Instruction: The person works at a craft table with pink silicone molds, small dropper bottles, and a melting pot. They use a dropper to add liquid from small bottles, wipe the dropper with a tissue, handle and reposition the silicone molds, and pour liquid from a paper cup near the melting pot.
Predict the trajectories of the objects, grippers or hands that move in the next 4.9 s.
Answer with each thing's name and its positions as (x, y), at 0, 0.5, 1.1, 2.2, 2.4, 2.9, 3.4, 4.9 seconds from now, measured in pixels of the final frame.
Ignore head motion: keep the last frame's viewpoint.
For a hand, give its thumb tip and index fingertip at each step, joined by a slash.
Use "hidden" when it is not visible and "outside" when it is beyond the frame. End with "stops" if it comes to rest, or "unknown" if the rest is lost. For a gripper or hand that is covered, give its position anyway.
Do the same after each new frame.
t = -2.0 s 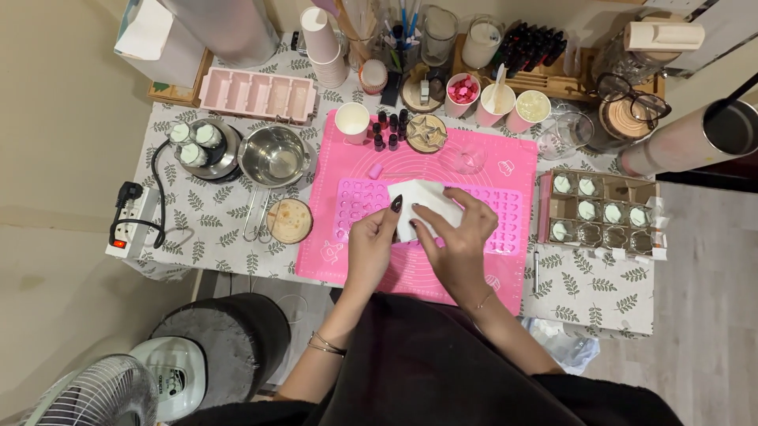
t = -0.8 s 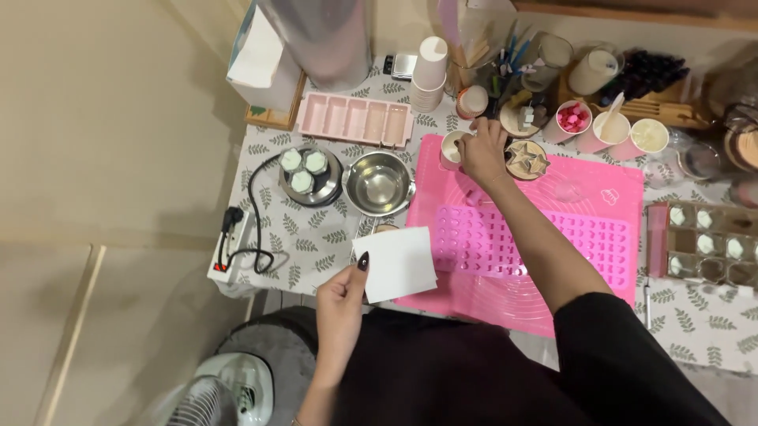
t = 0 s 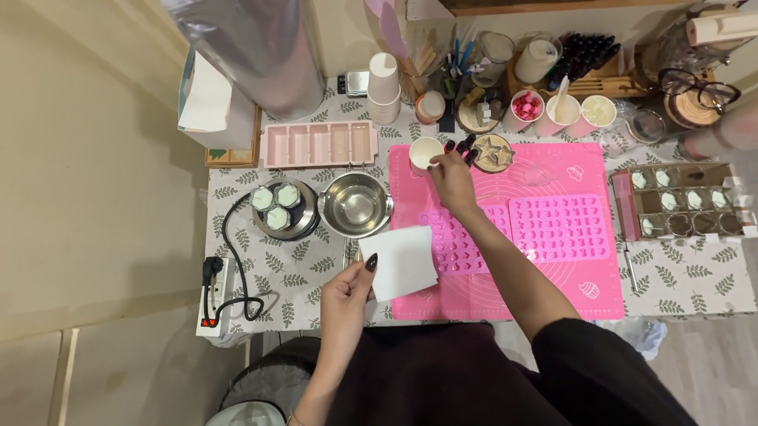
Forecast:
white paper tissue: (399, 262) (390, 264) (391, 266) (431, 254) (455, 255) (535, 232) (609, 183) (595, 163)
left hand: (370, 267)/(383, 265) (361, 270)/(373, 268) (361, 270)/(374, 271) (419, 245)/(423, 243) (439, 244)/(446, 245) (518, 229)/(521, 223) (528, 237)/(505, 211) (457, 267)/(442, 250)
right hand: (436, 164)/(435, 159) (423, 167)/(425, 165) (430, 155)/(424, 149) (442, 242)/(436, 223) (461, 242)/(467, 213) (570, 237)/(549, 225) (629, 198)/(622, 185) (561, 175)/(551, 178)

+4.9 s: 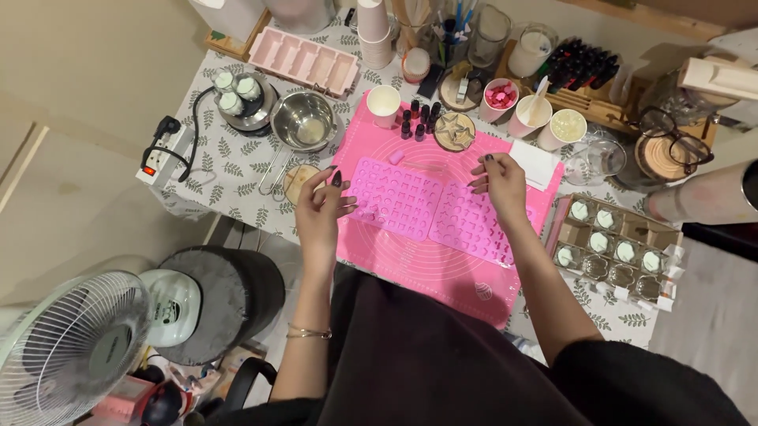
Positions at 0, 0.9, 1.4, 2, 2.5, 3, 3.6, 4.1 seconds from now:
left hand: (334, 187)/(332, 172) (363, 165)/(366, 147) (362, 161)/(364, 144) (346, 177)/(347, 161) (353, 193)/(357, 179) (276, 203)/(282, 192) (334, 171)/(335, 161) (368, 160)/(370, 144)
right hand: (488, 160)/(480, 161) (496, 165)/(487, 165) (515, 169)/(506, 167) (473, 172)/(466, 168) (449, 184)/(441, 182) (450, 188)/(444, 184) (443, 163)/(439, 157) (440, 159)/(435, 151)

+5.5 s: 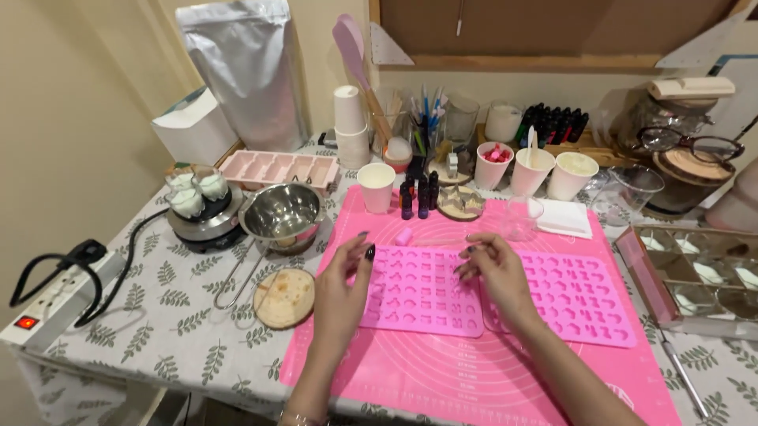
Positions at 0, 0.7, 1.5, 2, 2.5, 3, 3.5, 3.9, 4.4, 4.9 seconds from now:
left hand: (365, 260)/(362, 237) (367, 251)/(364, 232) (373, 250)/(368, 231) (374, 252)/(373, 236) (378, 253)/(374, 237) (374, 254)/(376, 249) (377, 255)/(377, 249) (376, 289)/(371, 276) (358, 280)/(351, 258) (356, 279)/(348, 255)
right hand: (476, 253)/(467, 243) (468, 237)/(458, 224) (445, 226)/(440, 214) (433, 246)/(428, 235) (433, 243)/(431, 233) (437, 243)/(431, 242) (438, 245)/(431, 240) (436, 257)/(425, 249) (441, 277)/(439, 256) (437, 273)/(437, 251)

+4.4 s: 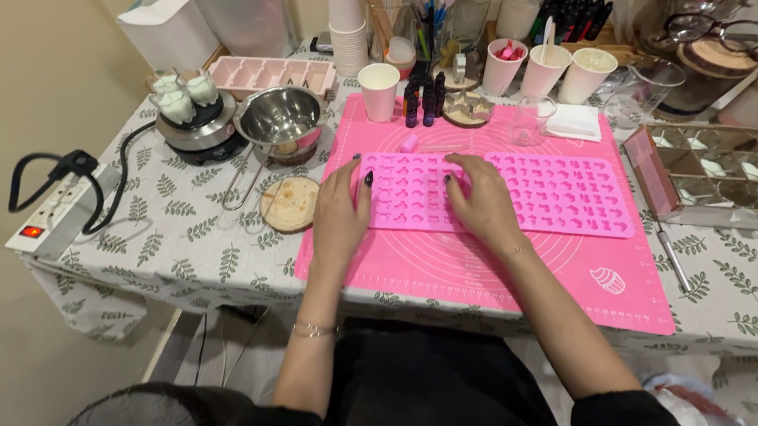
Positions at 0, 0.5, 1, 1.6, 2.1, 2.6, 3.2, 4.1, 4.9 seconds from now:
white paper cup: (379, 91) (379, 91) (379, 91) (379, 91) (379, 91) (379, 91) (382, 98) (401, 106) (389, 121)
left hand: (364, 183)/(356, 161) (362, 182)/(353, 158) (369, 191)/(354, 162) (355, 183)/(336, 154) (365, 189)/(343, 156) (371, 185)/(353, 152) (190, 194)/(170, 185) (402, 227)/(364, 179) (218, 182)/(191, 169)
right hand: (451, 179)/(450, 158) (447, 176)/(447, 153) (444, 185)/(446, 156) (458, 174)/(456, 161) (446, 156)/(446, 144) (402, 99)/(411, 57) (375, 123)/(384, 60) (396, 122)/(412, 58) (382, 136)/(398, 76)

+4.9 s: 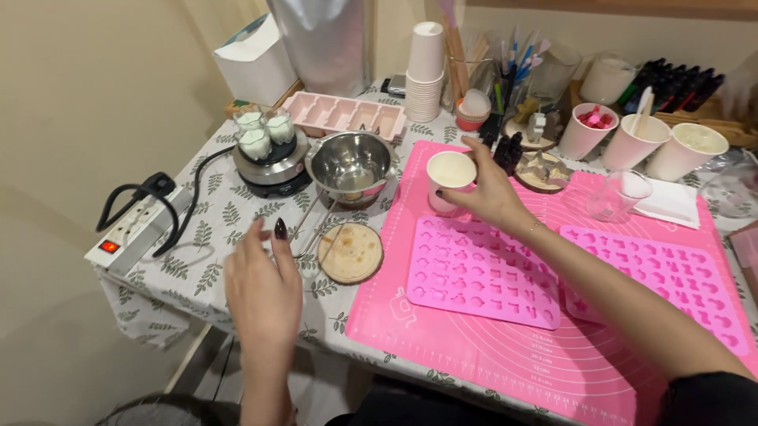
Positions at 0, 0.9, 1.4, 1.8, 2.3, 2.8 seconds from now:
white paper cup: (450, 181) (443, 185) (435, 188) (428, 187) (428, 189) (437, 218)
steel melting pot with wire handle: (352, 166) (347, 166) (348, 146) (356, 135) (368, 137) (361, 143)
left hand: (281, 238)/(257, 221) (312, 213)/(337, 221) (320, 213)/(327, 228) (324, 204)/(326, 221) (329, 214)/(323, 234) (312, 235)/(308, 256)
right hand: (441, 196)/(465, 138) (439, 203)/(460, 150) (431, 207)/(444, 168) (424, 206)/(438, 166) (423, 215)/(441, 171) (431, 246)/(451, 191)

